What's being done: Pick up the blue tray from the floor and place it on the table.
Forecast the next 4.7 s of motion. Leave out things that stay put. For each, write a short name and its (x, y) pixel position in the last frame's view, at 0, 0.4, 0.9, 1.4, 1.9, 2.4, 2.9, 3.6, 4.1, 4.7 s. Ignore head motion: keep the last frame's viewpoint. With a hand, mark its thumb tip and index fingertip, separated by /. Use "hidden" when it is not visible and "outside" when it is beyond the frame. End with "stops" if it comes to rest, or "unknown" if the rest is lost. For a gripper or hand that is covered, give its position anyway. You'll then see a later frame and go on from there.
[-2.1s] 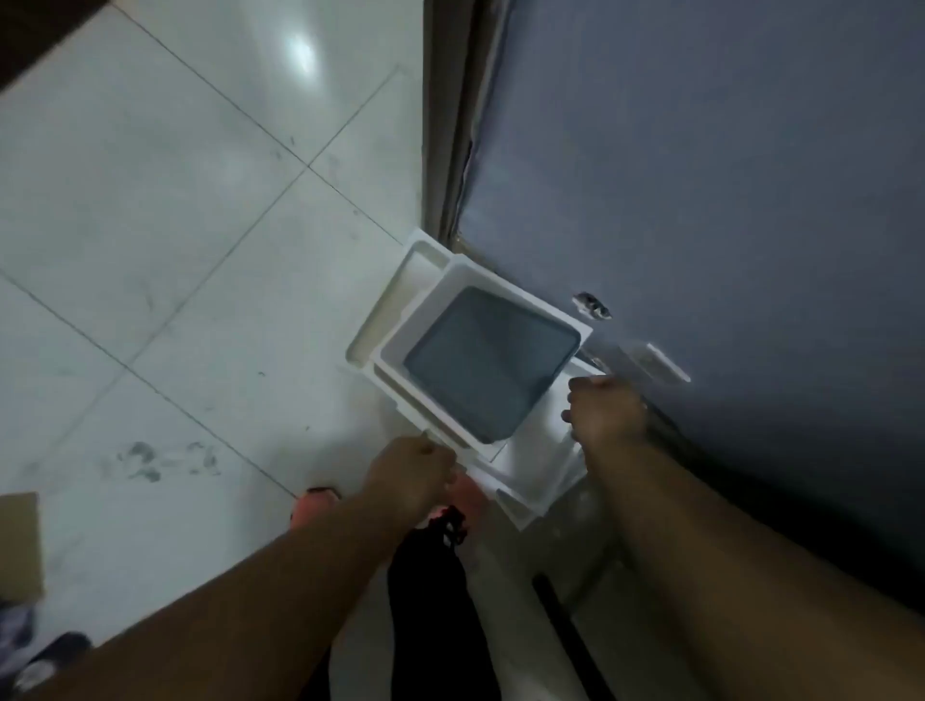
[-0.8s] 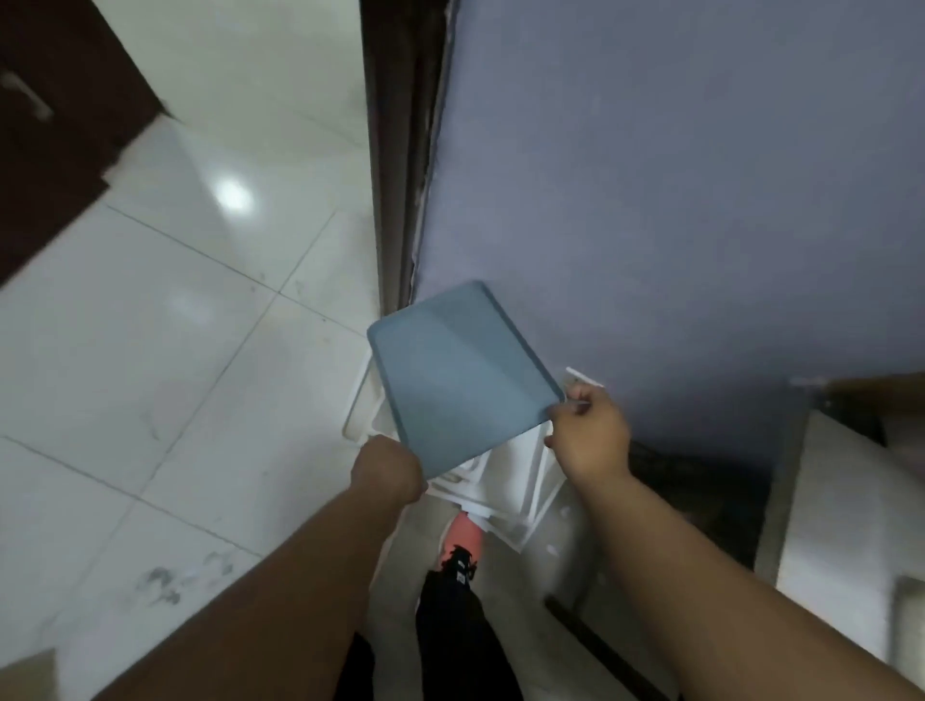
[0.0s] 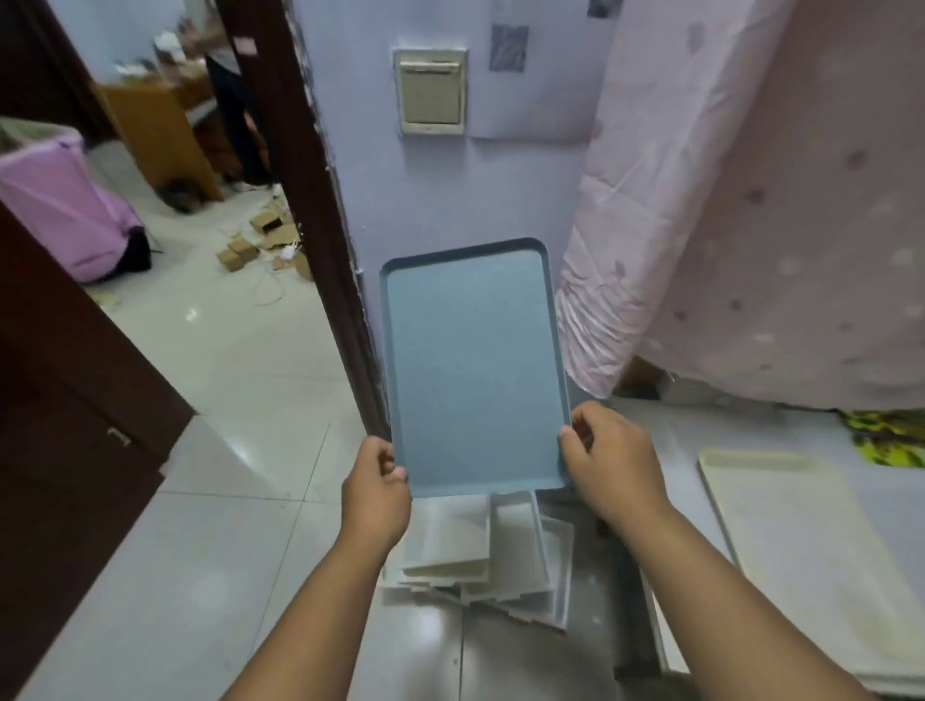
blue tray: (474, 369) (718, 315) (921, 505) (897, 621) (878, 629) (852, 622) (822, 618) (796, 614) (781, 595) (791, 586)
left hand: (392, 476)/(399, 469) (587, 423)/(596, 424) (869, 602)/(864, 587) outside/(835, 694) (817, 652)/(803, 664) (792, 516)/(769, 502) (780, 500)/(761, 454) (757, 471)/(758, 450) (755, 456)/(760, 450) (783, 453)/(765, 440)
right hand: (568, 428)/(579, 442) (853, 411)/(886, 457) outside outside outside (910, 654)/(881, 616) (902, 632)/(897, 640) outside outside outside

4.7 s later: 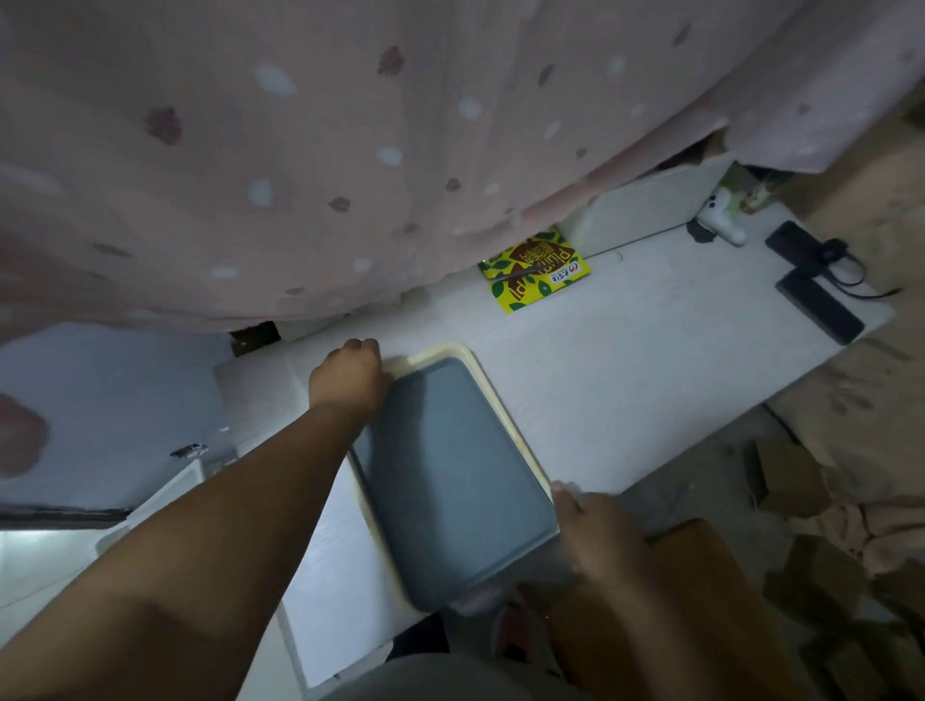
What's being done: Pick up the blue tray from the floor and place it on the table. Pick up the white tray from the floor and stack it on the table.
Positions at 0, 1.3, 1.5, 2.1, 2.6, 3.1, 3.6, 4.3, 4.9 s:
blue tray: (451, 480) (442, 439) stops
deep white plastic tray: (168, 494) (168, 494) (168, 494) (168, 494) (168, 494) (179, 536) (154, 554) outside outside
left hand: (383, 370)/(366, 359) outside outside outside outside (144, 627)/(152, 626) (101, 615)/(108, 605) outside outside
right hand: (559, 477)/(560, 523) outside outside outside (164, 595)/(181, 604) (207, 549)/(232, 539) (200, 546)/(209, 546) outside unknown

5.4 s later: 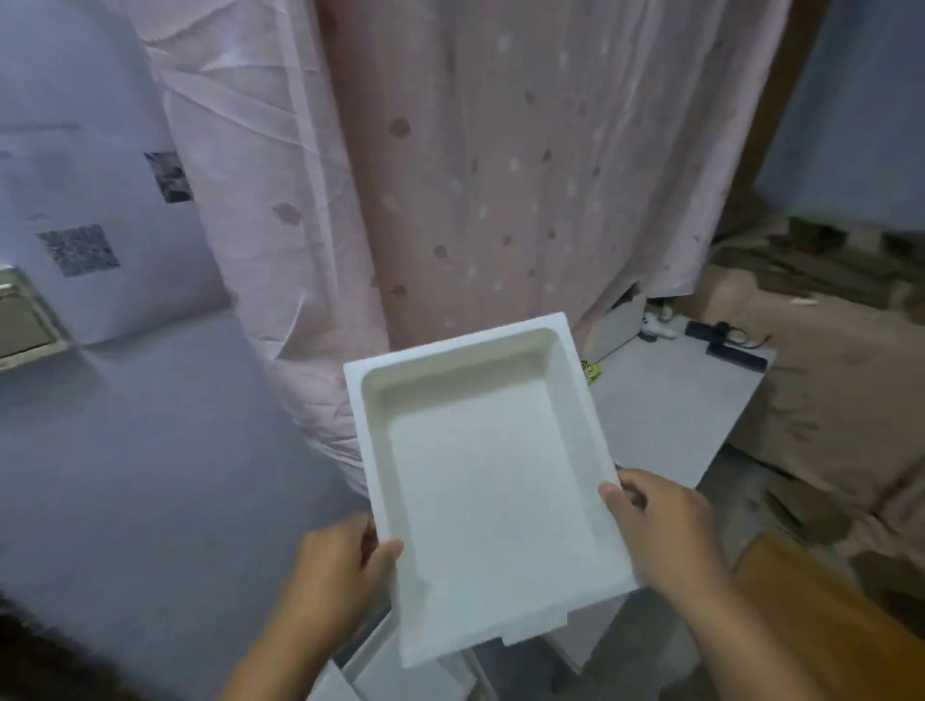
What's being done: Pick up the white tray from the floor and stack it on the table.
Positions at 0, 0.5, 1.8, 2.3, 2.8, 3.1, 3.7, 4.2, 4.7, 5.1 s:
deep white plastic tray: (488, 484) (631, 497) (604, 479) (598, 486) (597, 483) (592, 469) stops
left hand: (393, 536)/(370, 564) (602, 522)/(587, 542) (527, 437)/(510, 458) (505, 456)/(505, 473) (512, 451)/(495, 465) (499, 427)/(487, 447) outside outside outside outside
right hand: (609, 483)/(626, 514) (682, 453)/(682, 461) (595, 409)/(605, 419) (592, 411)/(599, 420) (590, 409)/(592, 418) (593, 390)/(595, 388) (496, 586)/(480, 591) outside outside outside

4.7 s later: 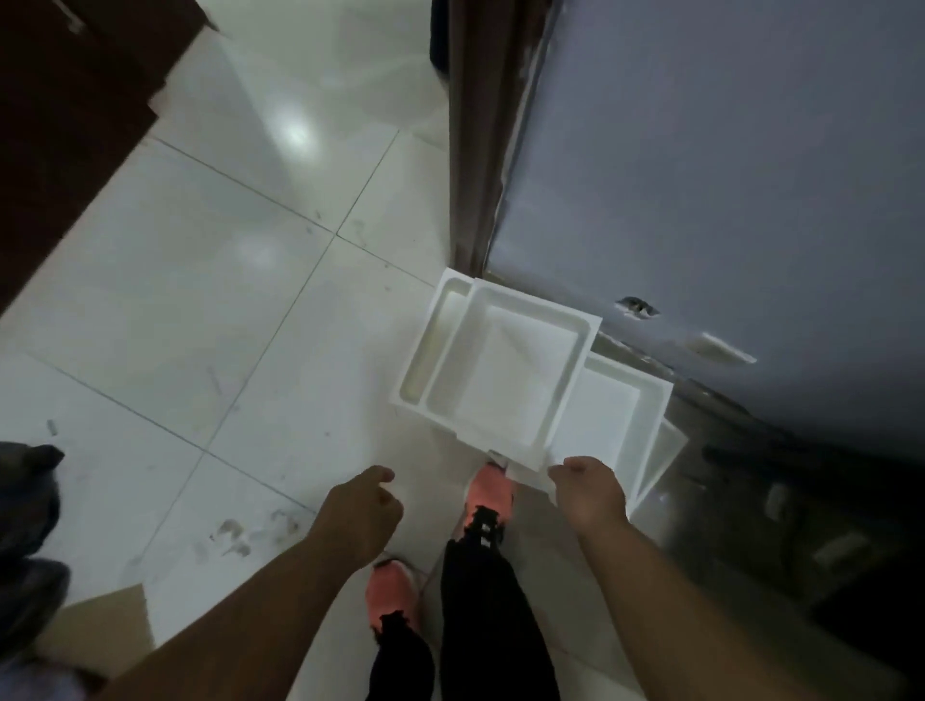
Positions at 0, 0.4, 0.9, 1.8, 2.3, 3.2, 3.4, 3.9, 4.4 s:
deep white plastic tray: (509, 373) (510, 371) (510, 379) hidden hidden outside outside outside outside
left hand: (395, 500)/(397, 477) (441, 455)/(426, 423) (419, 430)/(396, 394) unknown
right hand: (554, 468)/(558, 467) (540, 416)/(554, 423) (569, 430)/(576, 444) unknown

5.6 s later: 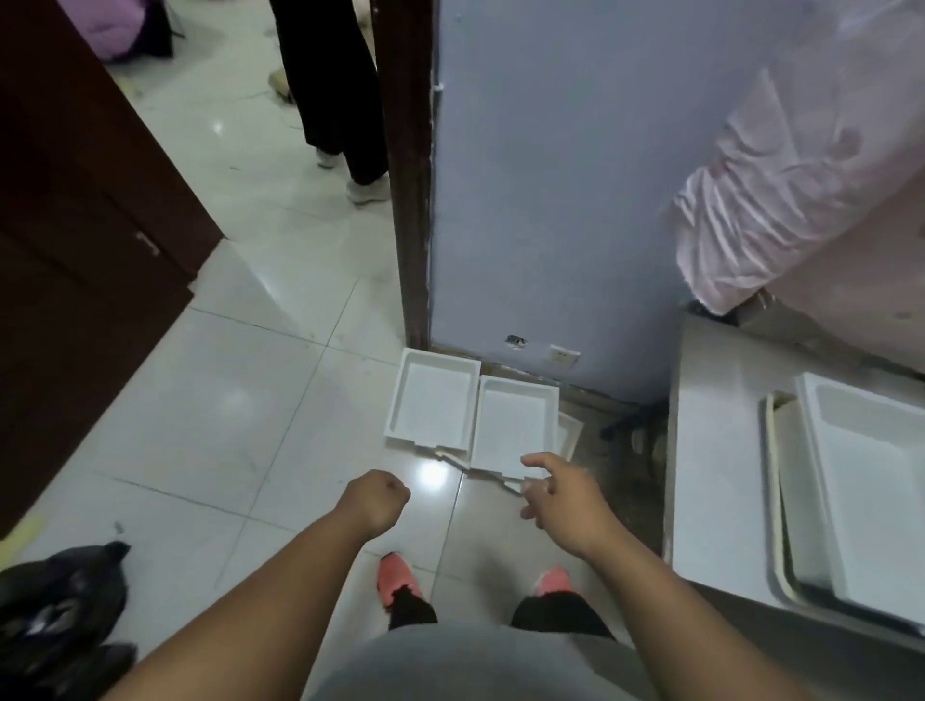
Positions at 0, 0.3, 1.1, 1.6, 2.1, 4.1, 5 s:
deep white plastic tray: (434, 402) (434, 402) (434, 402) (433, 395) (441, 379) outside outside
left hand: (397, 496)/(399, 505) (399, 494)/(399, 503) (385, 424)/(387, 430) (392, 392)/(389, 393) (391, 377)/(384, 376) outside outside
right hand: (528, 482)/(521, 461) (492, 477)/(486, 464) (460, 439)/(453, 442) (448, 428)/(442, 433) (468, 429)/(471, 433) outside outside

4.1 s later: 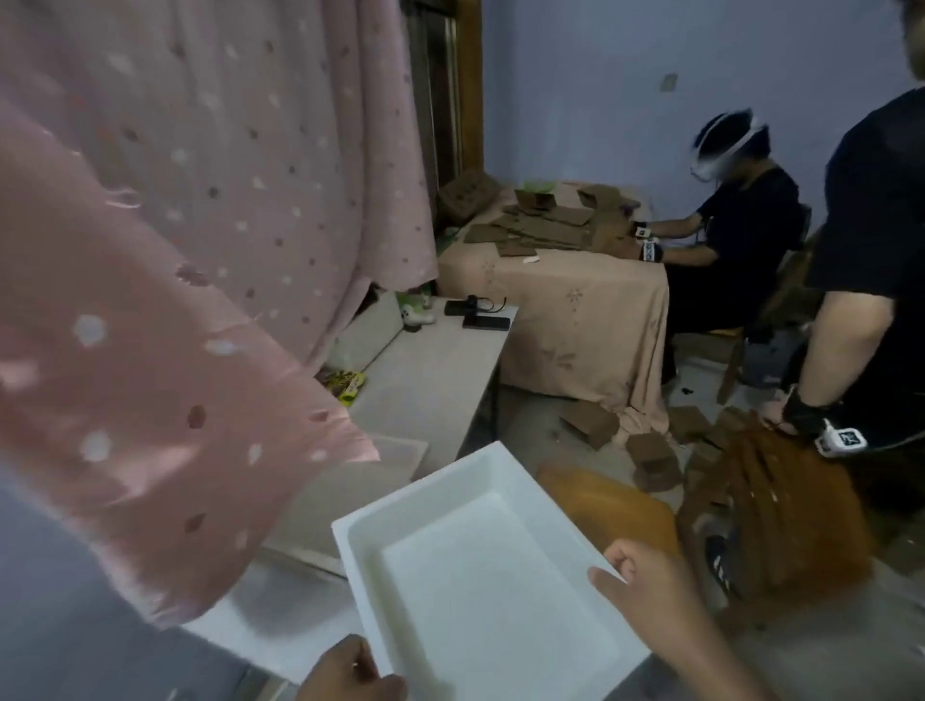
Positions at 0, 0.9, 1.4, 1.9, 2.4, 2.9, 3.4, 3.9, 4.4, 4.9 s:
deep white plastic tray: (484, 585) (376, 445) (325, 472) (338, 498) (341, 508) (339, 510) (346, 484) (346, 484) (346, 484) hidden
left hand: (402, 678)/(377, 680) (302, 472)/(297, 491) (262, 492)/(270, 510) (281, 529)/(289, 543) (292, 536)/(254, 524) (292, 524)/(252, 517) (272, 639)/(247, 644) outside outside outside
right hand: (586, 568)/(612, 588) (432, 382)/(445, 387) (371, 396)/(384, 401) (379, 419)/(384, 420) (375, 428)/(350, 420) (378, 434)/(355, 423) (316, 541)/(299, 552) outside outside outside

